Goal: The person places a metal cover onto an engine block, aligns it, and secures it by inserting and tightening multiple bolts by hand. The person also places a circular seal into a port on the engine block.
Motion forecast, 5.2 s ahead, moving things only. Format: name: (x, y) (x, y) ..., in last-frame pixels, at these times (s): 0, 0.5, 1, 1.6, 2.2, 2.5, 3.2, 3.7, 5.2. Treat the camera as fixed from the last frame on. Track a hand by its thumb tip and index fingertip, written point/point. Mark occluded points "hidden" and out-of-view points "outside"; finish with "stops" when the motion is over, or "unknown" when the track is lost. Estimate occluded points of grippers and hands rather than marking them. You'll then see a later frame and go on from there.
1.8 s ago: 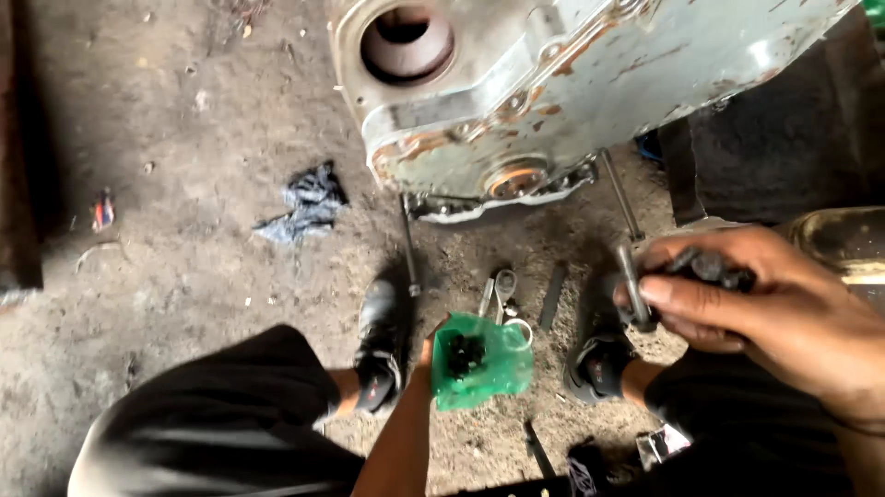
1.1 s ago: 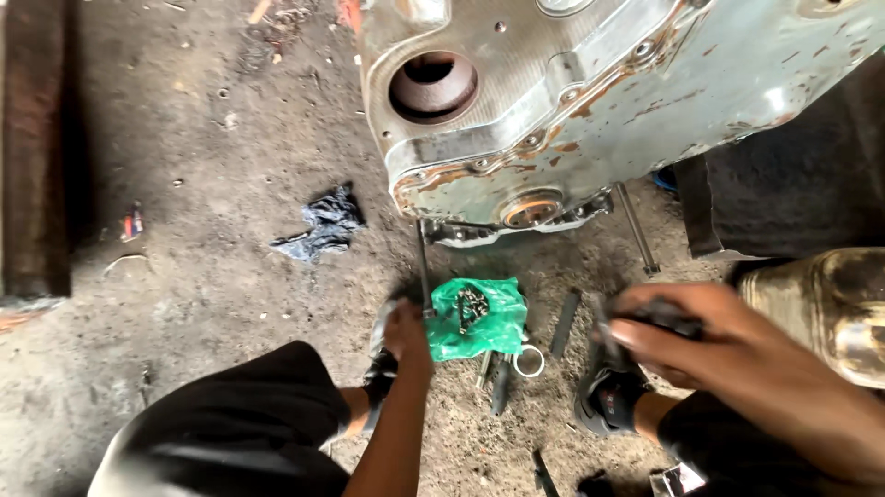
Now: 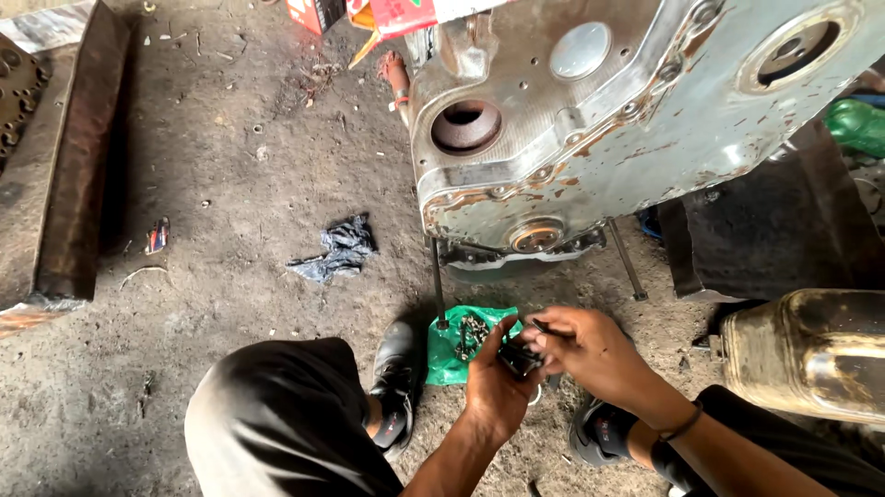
handful of long dark bolts: (519, 358) (485, 262) (544, 163) (546, 180) (519, 166) (514, 181) stops
long dark bolt: (548, 329) (650, 165) (649, 123) (631, 114) (620, 114) hidden hidden hidden (627, 103)
left hand: (494, 326)/(516, 319) (486, 213)/(506, 219) (552, 107)/(569, 113) (558, 121)/(576, 130) (526, 105)/(542, 116) (518, 126)/(533, 134) (517, 126)/(537, 137) (520, 123)/(541, 134) (524, 130)/(547, 145)
right hand: (540, 340)/(528, 320) (637, 181)/(641, 158) (643, 136)/(643, 122) (626, 125)/(647, 114) (611, 125)/(635, 119) (626, 103)/(631, 131) (613, 110)/(631, 126) (613, 110)/(625, 132) (613, 106)/(641, 109)

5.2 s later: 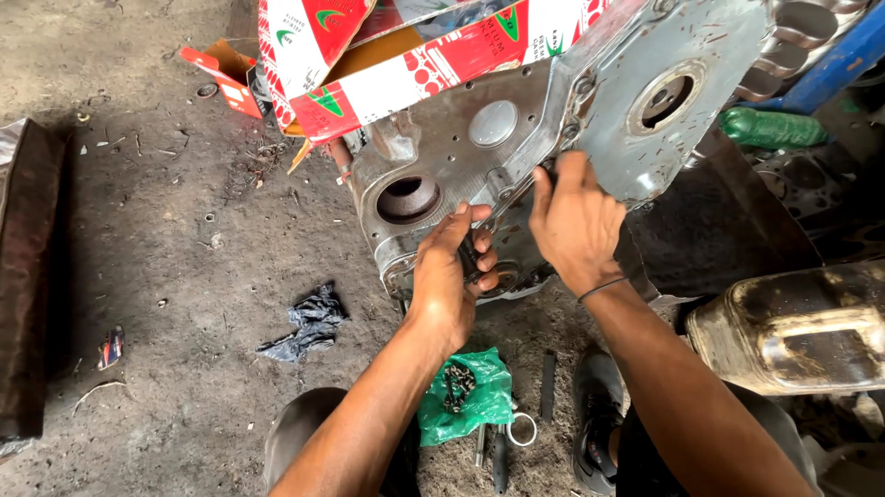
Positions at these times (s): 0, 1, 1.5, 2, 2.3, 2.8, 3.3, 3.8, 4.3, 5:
handful of long dark bolts: (469, 257) (468, 257) (444, 242) (407, 248) (445, 272) (469, 282) (419, 275) (376, 273) (384, 278) (359, 299)
long dark bolt: hidden hidden hidden hidden hidden hidden (537, 227) (480, 269) (461, 266) (472, 273)
left hand: (463, 207)/(487, 215) (456, 208)/(484, 218) (427, 198)/(456, 209) (380, 204)/(417, 214) (408, 225)/(465, 233) (430, 235)/(489, 242) (368, 228)/(436, 231) (321, 230)/(388, 226) (329, 234)/(398, 230) (338, 239)/(358, 254)
right hand: (537, 170)/(562, 168) (539, 172)/(561, 174) (545, 161)/(561, 183) (546, 171)/(564, 170) (516, 178)/(524, 215) (475, 278)/(466, 228) (521, 232)/(521, 220) (470, 276)/(479, 271) (453, 280)/(463, 268) (446, 276)/(461, 268)

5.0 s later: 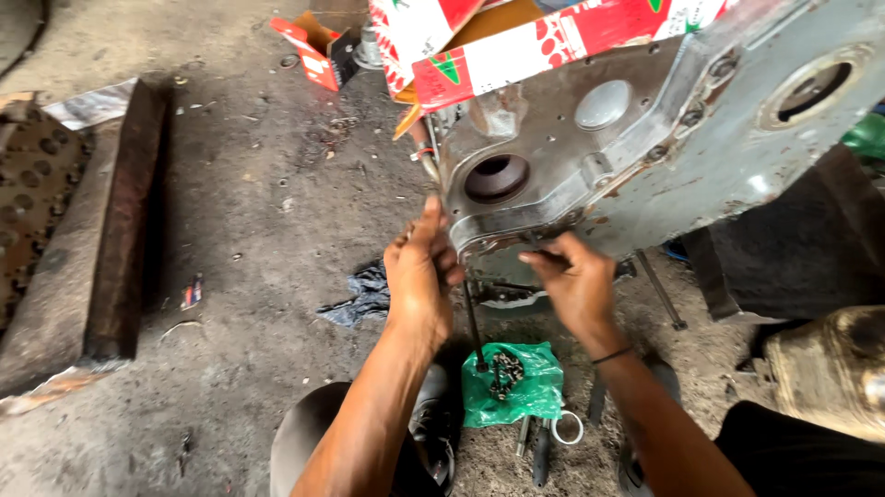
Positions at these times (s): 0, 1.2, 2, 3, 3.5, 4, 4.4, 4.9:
handful of long dark bolts: (441, 265) (502, 301) (506, 300) (508, 299) hidden hidden hidden hidden
long dark bolt: (550, 257) (549, 252) (541, 240) (539, 237) hidden hidden hidden hidden
left hand: (430, 203)/(444, 222) (504, 259)/(493, 277) (505, 258)/(496, 270) stops
right hand: (523, 256)/(539, 250) (535, 250)/(549, 243) (528, 240)/(544, 238) (532, 235)/(544, 244) (537, 229)/(546, 248) (534, 230)/(542, 243) stops

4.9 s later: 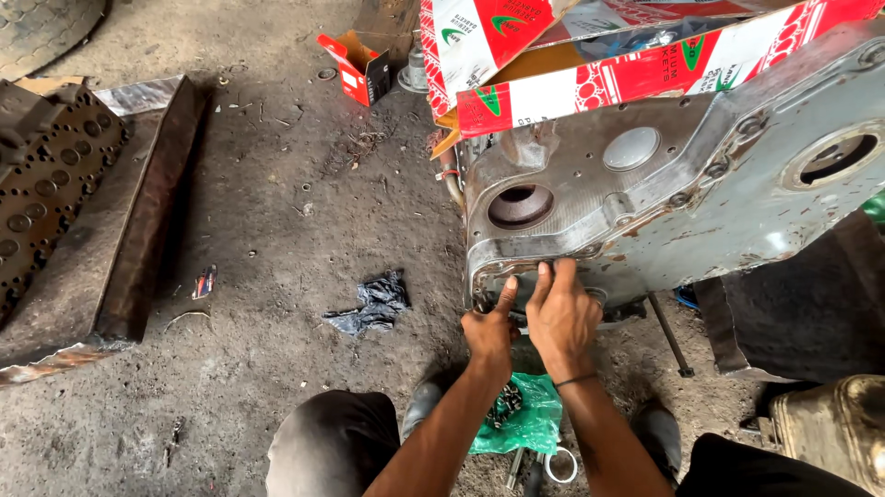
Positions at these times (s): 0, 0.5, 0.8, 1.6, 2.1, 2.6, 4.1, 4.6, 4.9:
handful of long dark bolts: hidden hidden hidden hidden (507, 350) (504, 357) (488, 324) stops
left hand: (514, 283)/(508, 292) (515, 283)/(509, 294) (514, 281)/(508, 292) (509, 277)/(501, 306) (493, 302)/(519, 328) (483, 296)/(521, 324) (474, 291)/(492, 303) (453, 280)/(481, 310) (452, 279)/(481, 314)
right hand: (543, 264)/(558, 270) (542, 264)/(556, 273) (539, 266)/(556, 268) (553, 252)/(544, 262) (520, 339)/(526, 345) (509, 376)/(512, 350) (515, 308)/(522, 295) (503, 287)/(514, 276) (495, 281)/(510, 276)

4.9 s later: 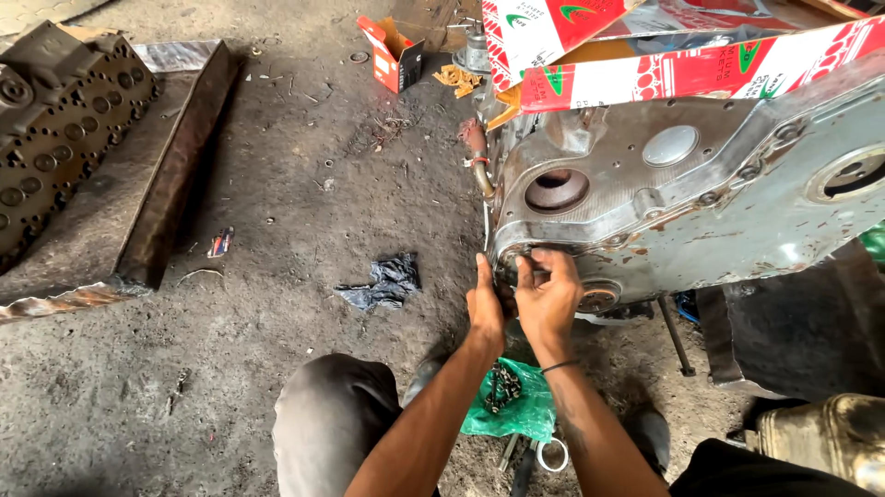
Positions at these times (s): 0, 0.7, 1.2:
left hand: (477, 257)/(501, 292) (509, 242)/(512, 276) (511, 243)/(511, 280)

